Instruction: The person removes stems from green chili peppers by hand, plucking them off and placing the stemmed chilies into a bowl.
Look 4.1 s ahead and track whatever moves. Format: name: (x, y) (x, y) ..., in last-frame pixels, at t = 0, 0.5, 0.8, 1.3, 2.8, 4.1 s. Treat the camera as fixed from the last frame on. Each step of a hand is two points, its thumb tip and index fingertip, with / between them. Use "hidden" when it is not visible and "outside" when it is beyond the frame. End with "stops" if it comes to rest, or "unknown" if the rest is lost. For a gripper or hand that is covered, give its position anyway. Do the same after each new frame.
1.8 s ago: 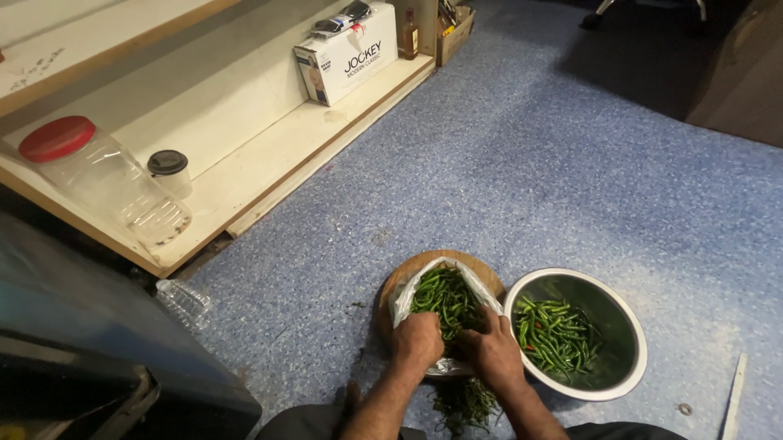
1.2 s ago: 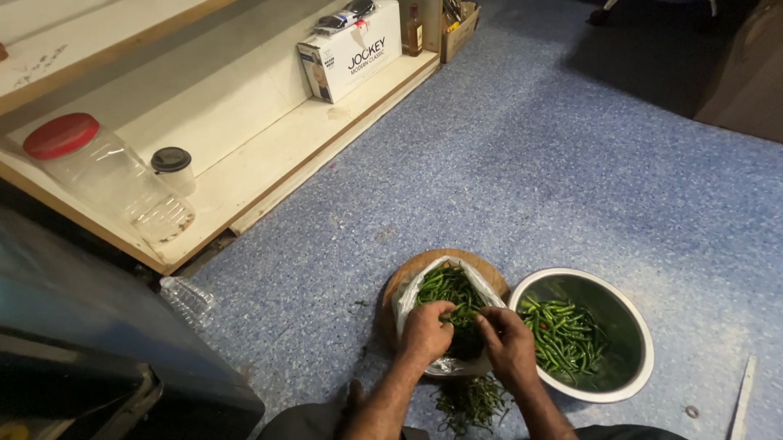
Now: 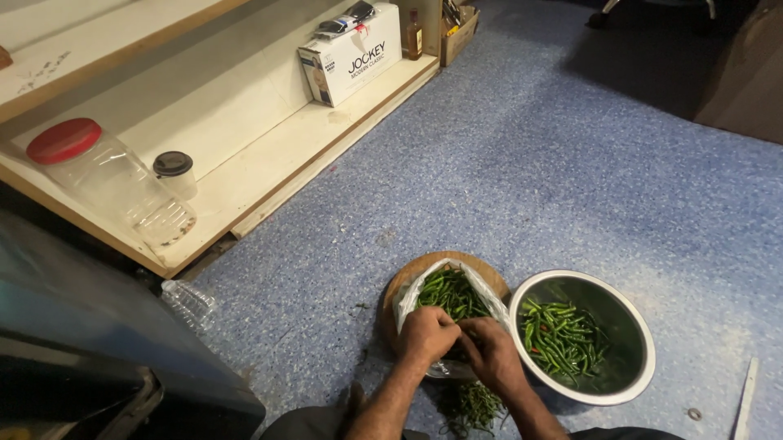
small handful of green chilies: (461, 330) (457, 333) (460, 327) (468, 320) (487, 320) (470, 329)
left hand: (455, 327)/(451, 327) (453, 325)/(452, 332) (452, 325)/(453, 331) (459, 320)/(460, 324) (468, 402)/(462, 390) (464, 343)/(457, 328)
right hand: (462, 336)/(462, 326) (459, 337)/(459, 330) (463, 334)/(460, 327) (475, 324)/(470, 319) (491, 324)/(493, 316) (476, 329)/(478, 317)

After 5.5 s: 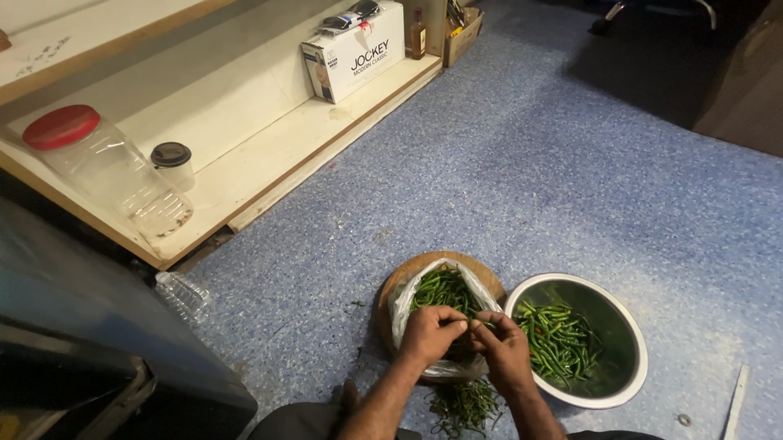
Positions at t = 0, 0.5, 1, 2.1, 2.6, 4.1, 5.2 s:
left hand: (464, 323)/(464, 319) (448, 314)/(446, 307) (459, 326)/(459, 323) (457, 327)/(454, 325) (455, 328)/(452, 327) (451, 317)/(448, 320) (455, 365)/(454, 358)
right hand: (476, 324)/(479, 311) (478, 326)/(477, 317) (469, 332)/(469, 321) (462, 335)/(465, 326) (460, 340)/(462, 326) (465, 327)/(462, 319) (477, 341)/(476, 332)

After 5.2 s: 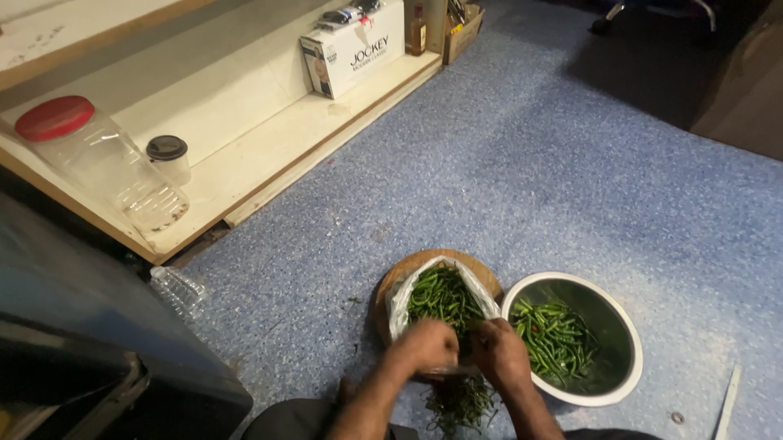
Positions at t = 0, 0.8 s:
left hand: (451, 360)/(450, 353) (438, 345)/(435, 347)

